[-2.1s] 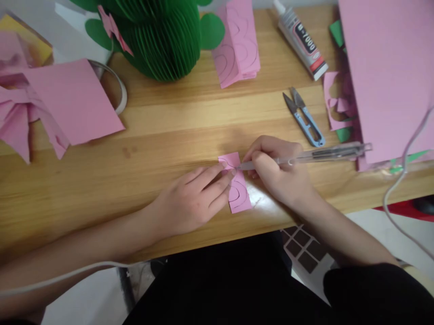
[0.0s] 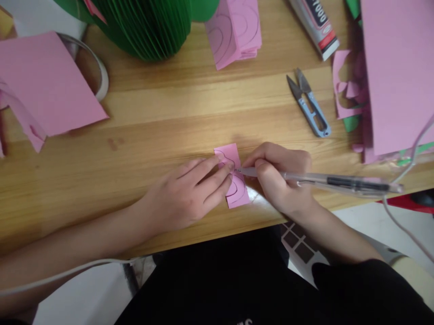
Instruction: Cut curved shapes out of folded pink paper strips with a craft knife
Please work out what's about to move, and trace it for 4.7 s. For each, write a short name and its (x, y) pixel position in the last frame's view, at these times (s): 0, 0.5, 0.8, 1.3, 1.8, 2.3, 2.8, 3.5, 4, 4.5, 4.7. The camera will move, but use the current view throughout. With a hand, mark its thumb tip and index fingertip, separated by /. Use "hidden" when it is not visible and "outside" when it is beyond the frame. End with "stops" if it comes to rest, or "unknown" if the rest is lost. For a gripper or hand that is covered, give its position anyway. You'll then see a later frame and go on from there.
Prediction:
clear pen: (319, 181) (315, 182) (315, 182) (316, 179) (308, 184) (304, 172) (307, 178) (313, 189) (311, 187) (304, 184) (301, 185)
left hand: (217, 188)/(230, 177) (220, 187)/(229, 181) (221, 187)/(230, 181) (218, 188)/(228, 182) (216, 189)/(231, 181) (215, 189)/(230, 181) (216, 191)/(232, 180) (218, 191)/(232, 181) (219, 191)/(232, 182) (233, 193)/(231, 185) (236, 193)/(234, 185)
right hand: (260, 162)/(250, 176) (255, 165)/(245, 181) (255, 165)/(245, 180) (258, 162)/(247, 176) (252, 167)/(246, 179) (253, 165)/(248, 169) (261, 168)/(251, 179) (265, 173)/(255, 183) stops

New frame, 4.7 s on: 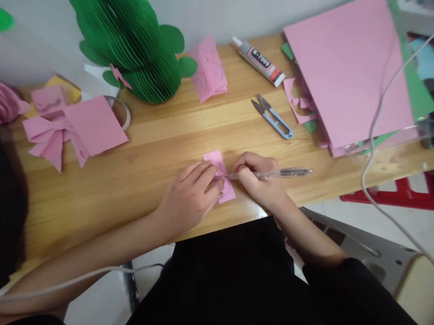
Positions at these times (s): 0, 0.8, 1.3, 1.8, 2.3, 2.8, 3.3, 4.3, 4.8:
clear pen: (269, 174) (275, 175) (276, 179) (280, 188) (281, 190) (282, 189) (280, 188) (283, 193) (285, 195)
right hand: (241, 169)/(236, 177) (242, 168)/(235, 177) (242, 171)/(235, 179) (245, 173)/(238, 182) (247, 176)/(240, 184) (247, 175)/(239, 183) (246, 174)/(238, 183) (249, 177)/(240, 186) (249, 180)/(242, 190)

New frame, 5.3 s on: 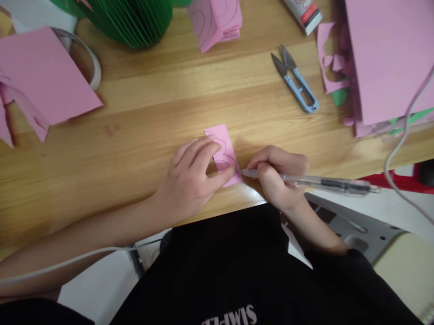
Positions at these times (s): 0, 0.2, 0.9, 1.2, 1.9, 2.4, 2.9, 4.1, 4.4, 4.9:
clear pen: (309, 181) (309, 181) (293, 200) (286, 200) (293, 196) (300, 192) (312, 193) (291, 196) (300, 190) (307, 186)
right hand: (261, 165)/(251, 176) (260, 165)/(251, 177) (249, 179)/(238, 190) (246, 178)/(237, 189) (248, 175)/(239, 187) (253, 172)/(244, 184) (257, 173)/(246, 184) (246, 176)/(238, 188) (253, 172)/(243, 183) (258, 167)/(247, 179)

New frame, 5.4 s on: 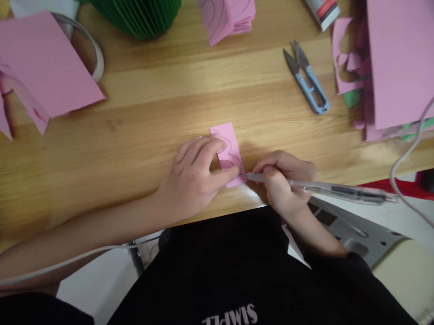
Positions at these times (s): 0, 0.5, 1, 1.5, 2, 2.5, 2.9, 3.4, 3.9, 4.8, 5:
clear pen: (320, 188) (321, 187) (322, 185) (319, 186) (320, 182) (293, 191) (287, 196) (281, 200) (275, 208) (275, 164) (272, 163)
left hand: (228, 173)/(233, 170) (227, 173)/(234, 169) (227, 173)/(234, 170) (226, 174)/(236, 169) (224, 173)/(235, 170) (229, 173)/(233, 171) (226, 175)/(231, 175) (210, 185)/(220, 161) stops
right hand: (265, 168)/(254, 177) (267, 167)/(257, 176) (267, 165)/(257, 173) (268, 162)/(257, 169) (274, 155)/(262, 162) (259, 172)/(238, 160) (253, 167)/(238, 163) (251, 169)/(236, 165) (246, 172)/(230, 166) (237, 140)/(229, 147) (232, 138)/(226, 147)

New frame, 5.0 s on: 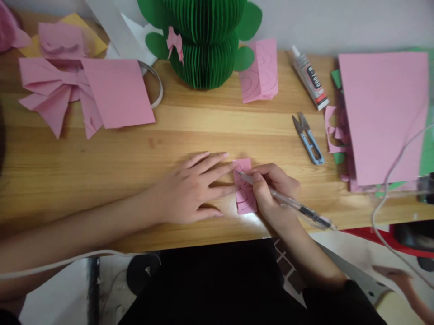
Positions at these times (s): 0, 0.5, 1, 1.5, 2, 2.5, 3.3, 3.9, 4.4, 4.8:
clear pen: (287, 200) (285, 199) (293, 205) (299, 207) (298, 209) (294, 207) (286, 239) (287, 242) (294, 229) (298, 221)
left hand: (224, 211)/(237, 189) (224, 212)/(237, 189) (223, 210)/(236, 189) (223, 210)/(237, 188) (224, 210)/(238, 187) (225, 210)/(235, 189) (222, 209)/(238, 188) (221, 233)/(237, 208) (220, 235)/(236, 209) (224, 232)/(239, 209)
right hand: (254, 174)/(247, 179) (249, 172)/(244, 177) (258, 176)/(252, 184) (263, 179)/(256, 187) (261, 180)/(254, 189) (256, 180)/(249, 189) (253, 219)/(251, 194) (258, 208)/(252, 197) (261, 203)/(254, 194) (252, 202)/(252, 199)

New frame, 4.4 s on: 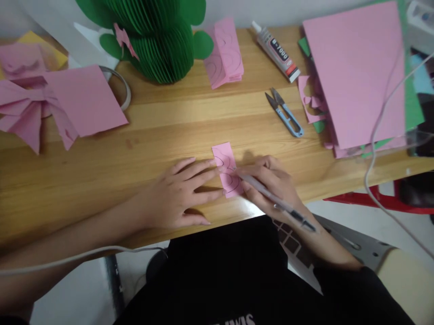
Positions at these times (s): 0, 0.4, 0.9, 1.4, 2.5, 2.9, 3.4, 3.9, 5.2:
clear pen: (275, 200) (276, 192) (270, 192) (273, 193) (290, 199) (289, 200) (281, 203) (292, 188) (254, 149)
left hand: (211, 220)/(224, 194) (213, 217)/(227, 192) (212, 215)/(227, 193) (210, 215)/(226, 193) (212, 213)/(225, 193) (212, 214)/(224, 194) (212, 213)/(223, 194) (212, 213)/(225, 194) (223, 205)/(218, 190)
right hand: (243, 182)/(235, 175) (234, 182)/(232, 179) (230, 182)/(228, 178) (230, 181)/(230, 177) (240, 184)/(241, 187) (240, 186)/(241, 188) (233, 190)/(234, 191) (246, 178)/(245, 178) (232, 149)/(225, 142)

